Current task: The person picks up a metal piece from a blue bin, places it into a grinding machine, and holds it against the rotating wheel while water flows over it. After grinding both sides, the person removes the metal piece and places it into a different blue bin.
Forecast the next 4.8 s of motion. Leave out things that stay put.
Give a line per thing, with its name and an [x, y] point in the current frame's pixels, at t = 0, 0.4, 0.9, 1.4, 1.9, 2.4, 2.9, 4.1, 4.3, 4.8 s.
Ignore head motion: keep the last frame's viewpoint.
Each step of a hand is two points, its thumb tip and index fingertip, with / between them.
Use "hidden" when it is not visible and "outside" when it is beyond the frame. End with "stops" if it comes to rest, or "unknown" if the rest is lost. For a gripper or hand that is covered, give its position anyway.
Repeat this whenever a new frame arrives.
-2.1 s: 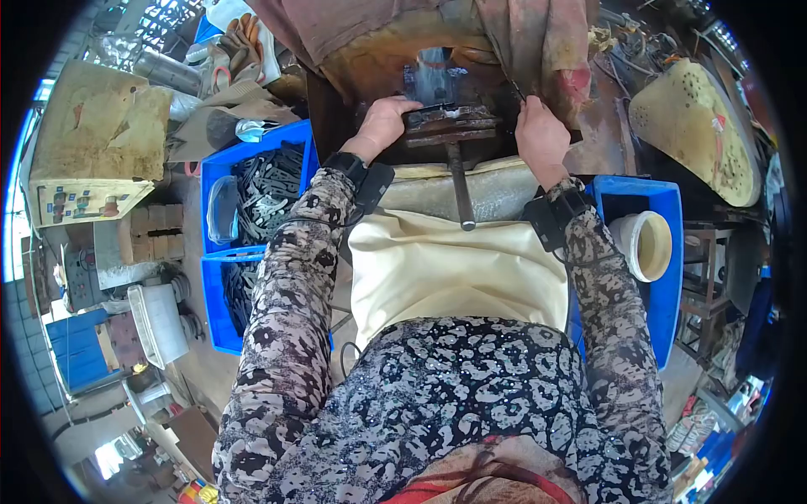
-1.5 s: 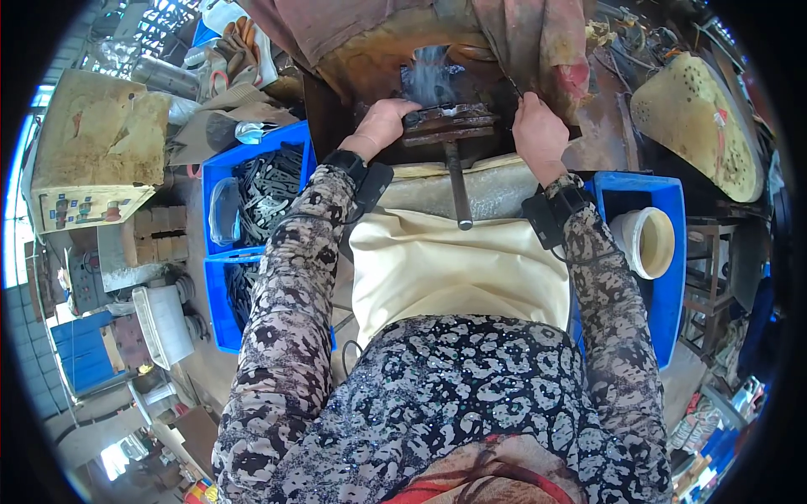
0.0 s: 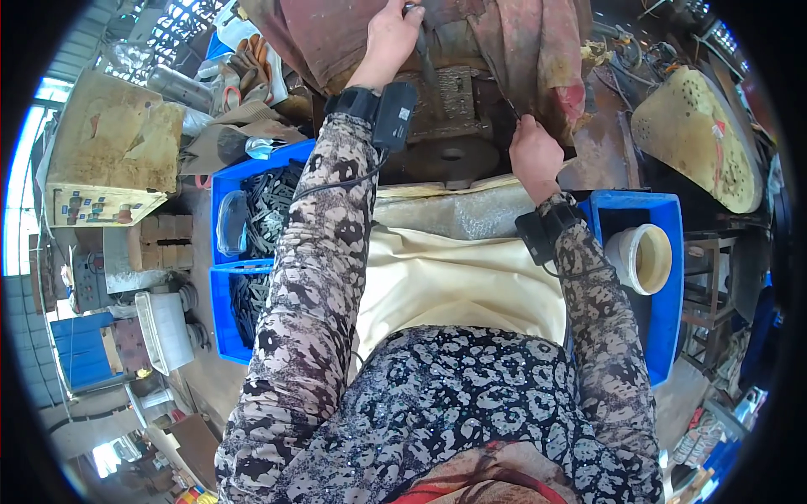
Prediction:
flat dark metal blade blank: [514, 111] [517, 112] [526, 105] [534, 104] [540, 97] [541, 98] [536, 98] [530, 108] stops
flat dark metal blade blank: hidden hidden hidden hidden hidden hidden [268, 290] hidden hidden [391, 125]
left hand: [419, 8]/[413, 0] [414, 12]/outside [272, 167]/[278, 166] [289, 230]/[289, 227] [271, 295]/[272, 290] [298, 275]/[294, 276] [274, 295]/[273, 292] [365, 153]/[378, 136] [387, 138]/[400, 129] [391, 146]/[397, 144]
right hand: [520, 125]/[525, 129] [521, 126]/[526, 130] [525, 119]/[532, 119] [534, 119]/[542, 111] [542, 110]/[548, 103] [541, 111]/[546, 105] [536, 110]/[544, 104] [536, 121]/[544, 123] stops

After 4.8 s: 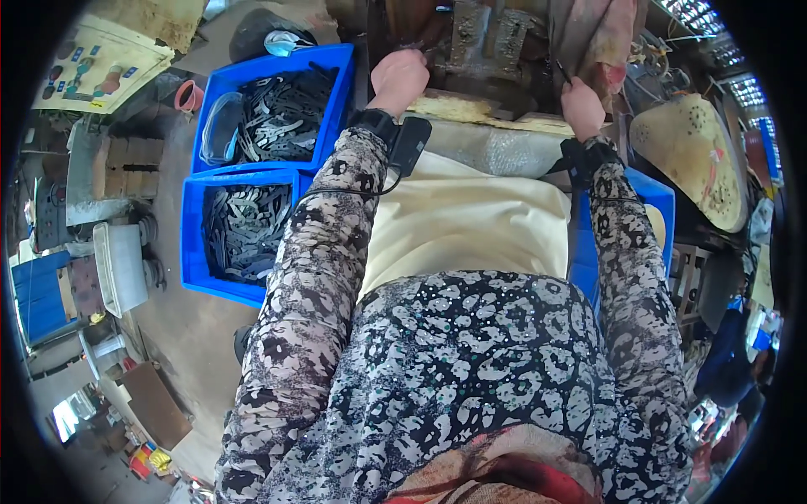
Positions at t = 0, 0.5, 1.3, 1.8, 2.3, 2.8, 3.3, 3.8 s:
flat dark metal blade blank: [564, 73] [558, 69] [556, 63] [549, 66] [546, 65] [547, 67] [548, 69] outside
flat dark metal blade blank: [422, 48] [410, 51] [407, 48] [403, 52] [396, 52] [402, 51] [405, 51] [409, 52]
left hand: [418, 68]/[424, 68] [409, 73]/[411, 70] [401, 73]/[405, 73] [396, 73]/[399, 73] [391, 71]/[395, 72] [396, 76]/[402, 69] [398, 74]/[404, 70] [402, 76]/[405, 76]
right hand: [566, 83]/[571, 87] [562, 81]/[566, 85] [559, 76]/[564, 82] [552, 77]/[557, 83] [547, 76]/[551, 81] [550, 80]/[554, 84] [551, 83]/[556, 85] outside

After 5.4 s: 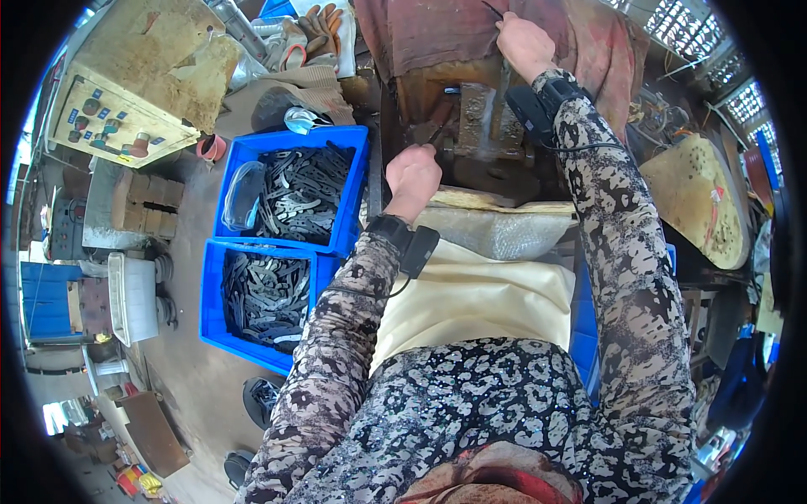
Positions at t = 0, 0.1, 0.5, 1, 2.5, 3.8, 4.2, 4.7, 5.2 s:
hinged metal grinding jig with lever handle: [497, 116] [498, 118] [499, 117] [497, 117] [494, 116] [485, 152] [491, 173] stops
flat dark metal blade blank: hidden hidden hidden hidden hidden [477, 146] [477, 146] [484, 148] [590, 192]
flat dark metal blade blank: [493, 10] [494, 12] [496, 11] [494, 11] [489, 9] hidden [486, 239] [530, 184] [537, 146]
flat dark metal blade blank: [436, 135] [438, 136] [438, 136] [437, 136] [434, 135] [431, 109] hidden hidden hidden
left hand: [428, 160]/[431, 158] [428, 160]/[432, 159] [429, 160]/[433, 159] [430, 159]/[433, 159] [426, 157]/[430, 158] [425, 139]/[433, 129] [440, 143]/[440, 146] [438, 146]/[436, 151] [488, 176]/[502, 156]
right hand: [500, 22]/[510, 26] [501, 22]/[510, 26] [502, 23]/[511, 25] [501, 23]/[510, 25] [496, 22]/[505, 24] [514, 166]/[518, 158] [498, 249]/[496, 233] [518, 203]/[515, 204] [516, 141]/[510, 139]

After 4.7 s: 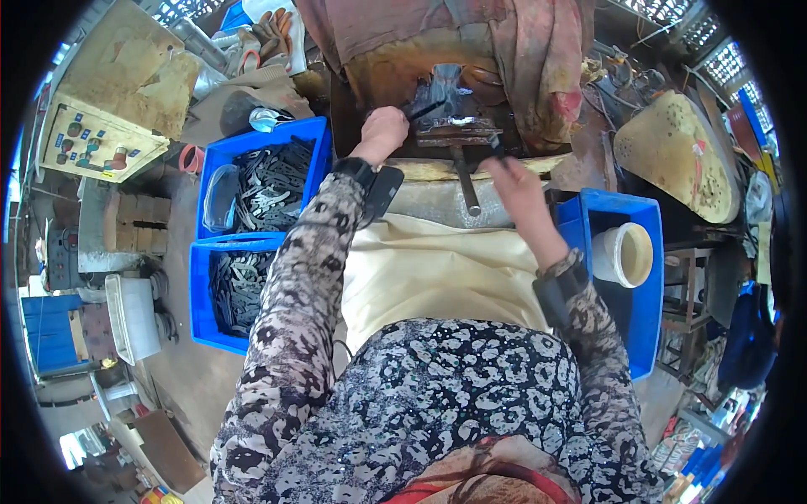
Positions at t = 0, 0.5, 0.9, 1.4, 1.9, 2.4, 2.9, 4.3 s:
hinged metal grinding jig with lever handle: [458, 147] [458, 147] [458, 147] [458, 147] [458, 147] [458, 147] [461, 138] [439, 86]
flat dark metal blade blank: [426, 111] [516, 115] [552, 98] [529, 101] [535, 97] [530, 98] [532, 97] [529, 86]
flat dark metal blade blank: [497, 150] [500, 111] [509, 91] [511, 102] [513, 104] [508, 103] [511, 104] [502, 106]
flat dark metal blade blank: hidden hidden [434, 101] [431, 103] [443, 120] [439, 119] [434, 114] hidden
left hand: [402, 126]/[402, 131] [451, 147]/[463, 125] [419, 129]/[425, 104] [408, 115]/[422, 107] [414, 125]/[433, 119] [409, 127]/[427, 121] [463, 207]/[486, 195] [428, 23]/[410, 2]
right hand: [486, 171]/[483, 173] [476, 109]/[471, 108] [502, 104]/[501, 107] [514, 118]/[520, 118] [516, 121]/[522, 123] [513, 119]/[520, 124] [514, 122]/[521, 125] [507, 122]/[513, 125]

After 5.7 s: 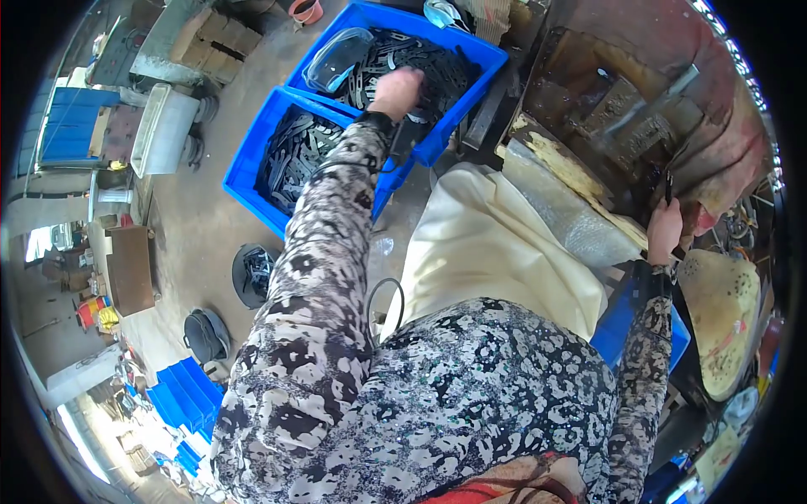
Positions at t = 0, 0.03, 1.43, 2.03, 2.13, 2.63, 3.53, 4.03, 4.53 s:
flat dark metal blade blank: [668, 189] [668, 189] [644, 176] [650, 180] [651, 182] [651, 181] hidden hidden hidden
flat dark metal blade blank: [668, 186] [668, 186] [638, 171] [646, 174] [648, 177] [649, 177] [647, 183] stops
flat slotted metal blade blank: hidden hidden [580, 98] [610, 120] [609, 118] [595, 109] stops
left hand: [413, 87]/[414, 85] [409, 80]/[409, 78] [557, 123]/[573, 92] [592, 128]/[596, 126] [592, 124]/[595, 122] [577, 117]/[578, 108] [574, 119]/[582, 101] stops
right hand: [664, 199]/[666, 203] [664, 199]/[666, 203] [635, 188]/[633, 186] [645, 188]/[648, 193] [645, 190]/[649, 195] [647, 191]/[650, 196] [646, 199]/[648, 199] [645, 201]/[647, 203] unknown

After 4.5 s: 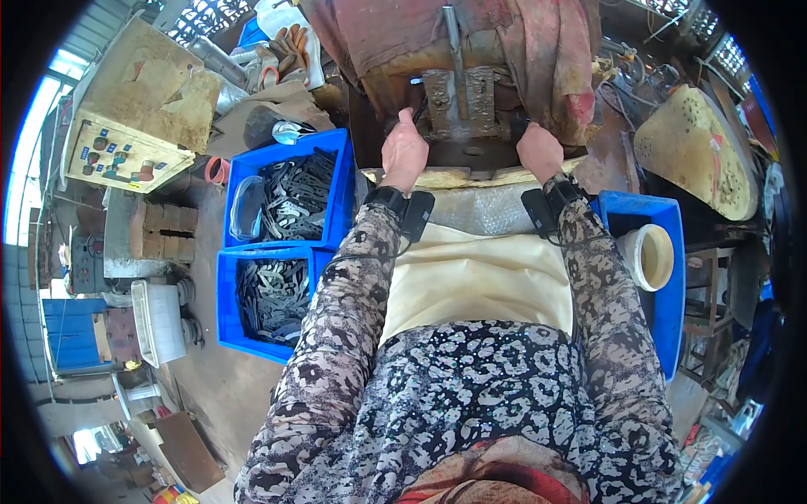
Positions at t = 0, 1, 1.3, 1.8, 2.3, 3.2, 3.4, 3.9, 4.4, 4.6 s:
hinged metal grinding jig with lever handle: [462, 97] [462, 97] [462, 97] [462, 97] [462, 97] [472, 101] stops
flat dark metal blade blank: [519, 122] [520, 123] [521, 123] [515, 123] [480, 0] [450, 2] [453, 2] hidden hidden hidden
flat slotted metal blade blank: [419, 111] [418, 111] [421, 109] [415, 113] [424, 112] [437, 117] [439, 118] stops
left hand: [412, 133]/[408, 112] [413, 134]/[409, 112] [412, 137]/[414, 109] [412, 138]/[419, 127] [421, 140]/[425, 134] [431, 145]/[437, 138] [433, 146]/[439, 139] stops

